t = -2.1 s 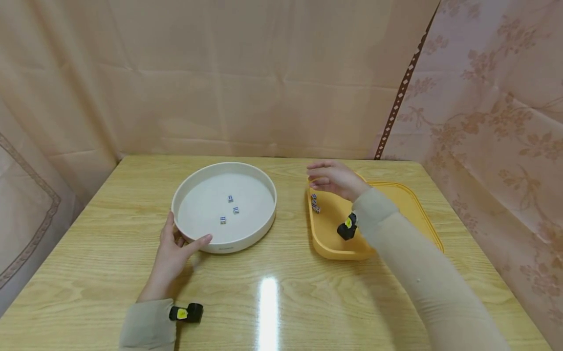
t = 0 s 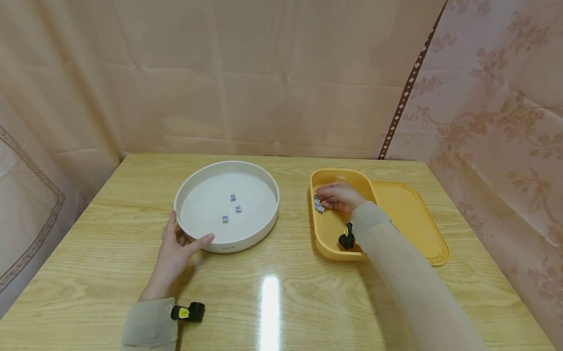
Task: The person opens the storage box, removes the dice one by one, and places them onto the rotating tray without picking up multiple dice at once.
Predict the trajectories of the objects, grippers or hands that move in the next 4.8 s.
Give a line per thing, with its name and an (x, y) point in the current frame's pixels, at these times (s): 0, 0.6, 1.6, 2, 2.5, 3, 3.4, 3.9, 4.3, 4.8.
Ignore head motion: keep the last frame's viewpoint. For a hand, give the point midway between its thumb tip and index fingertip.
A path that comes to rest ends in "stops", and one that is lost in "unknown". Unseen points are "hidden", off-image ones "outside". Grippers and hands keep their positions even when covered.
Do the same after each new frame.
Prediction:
small white die with colored pips: (317, 197) (317, 200) (317, 200) (317, 200) (317, 201) (317, 200) (318, 199) (317, 198) (317, 184) (311, 170)
right hand: (317, 192) (316, 196) (317, 195) (316, 195) (317, 196) (318, 196) (318, 195) (318, 192) (319, 182) (312, 170)

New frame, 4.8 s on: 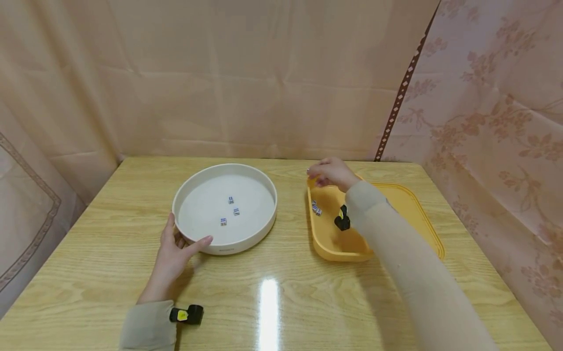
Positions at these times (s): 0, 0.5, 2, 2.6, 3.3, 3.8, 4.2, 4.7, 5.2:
small white die with colored pips: (308, 172) (290, 171) (263, 194) (263, 198) (263, 200) (262, 213) stops
right hand: (309, 172) (289, 173) (263, 199) (263, 202) (263, 204) (264, 202) (265, 195) (274, 184) (290, 177)

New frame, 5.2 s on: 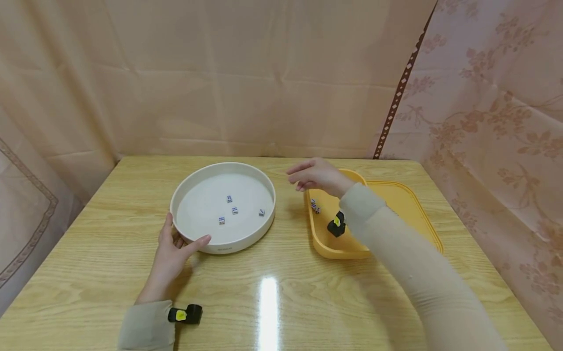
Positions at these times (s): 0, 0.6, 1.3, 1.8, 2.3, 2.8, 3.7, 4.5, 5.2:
small white die with colored pips: (312, 202) (312, 202) (312, 202) (312, 202) (313, 203) (313, 203) (313, 203) (313, 200) (315, 190)
right hand: (289, 176) (309, 184) (315, 192) (313, 198) (312, 201) (312, 202) (313, 203) (314, 197) (316, 188)

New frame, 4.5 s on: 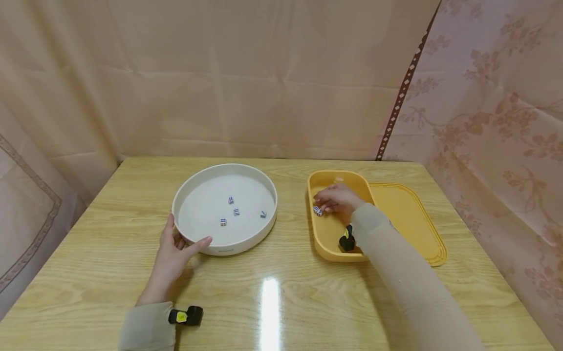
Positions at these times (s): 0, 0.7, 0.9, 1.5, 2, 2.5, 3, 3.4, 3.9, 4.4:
small white die with colored pips: (315, 202) (317, 191) (319, 188) (317, 180) (306, 177) (293, 176) (279, 184) (267, 186) (257, 195) (248, 205)
right hand: (315, 198) (318, 189) (318, 186) (315, 177) (306, 173) (295, 174) (278, 179) (267, 184) (256, 197) (248, 208)

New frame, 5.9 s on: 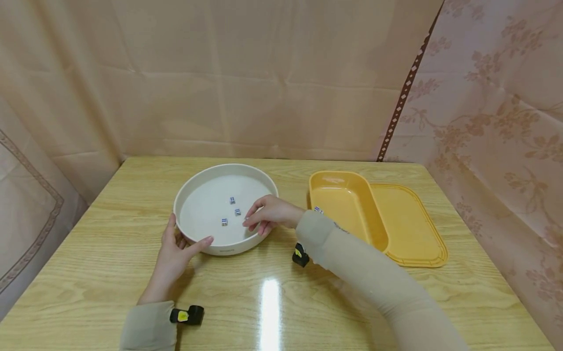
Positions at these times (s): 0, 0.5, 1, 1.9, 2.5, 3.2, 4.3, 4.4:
small white die with colored pips: (245, 220) (244, 228) (241, 232) stops
right hand: (247, 223) (247, 223) (246, 219) (268, 192) (292, 183) (316, 182) (319, 202) (319, 204)

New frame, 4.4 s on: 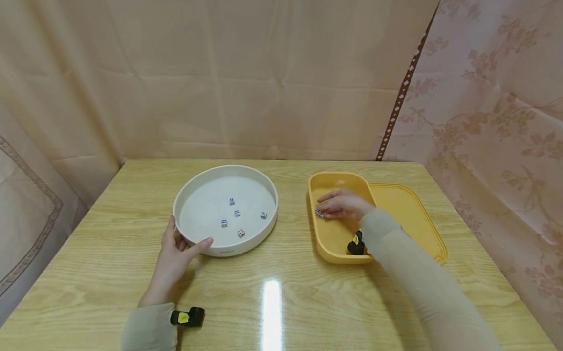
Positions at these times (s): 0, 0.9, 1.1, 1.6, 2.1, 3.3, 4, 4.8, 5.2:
small white die with colored pips: (320, 214) (319, 212) (319, 211) (317, 209) (317, 209) (319, 193) (305, 176) (283, 169) (274, 171)
right hand: (318, 204) (319, 213) (319, 212) (319, 211) (318, 211) (319, 195) (307, 175) (283, 168) (275, 172)

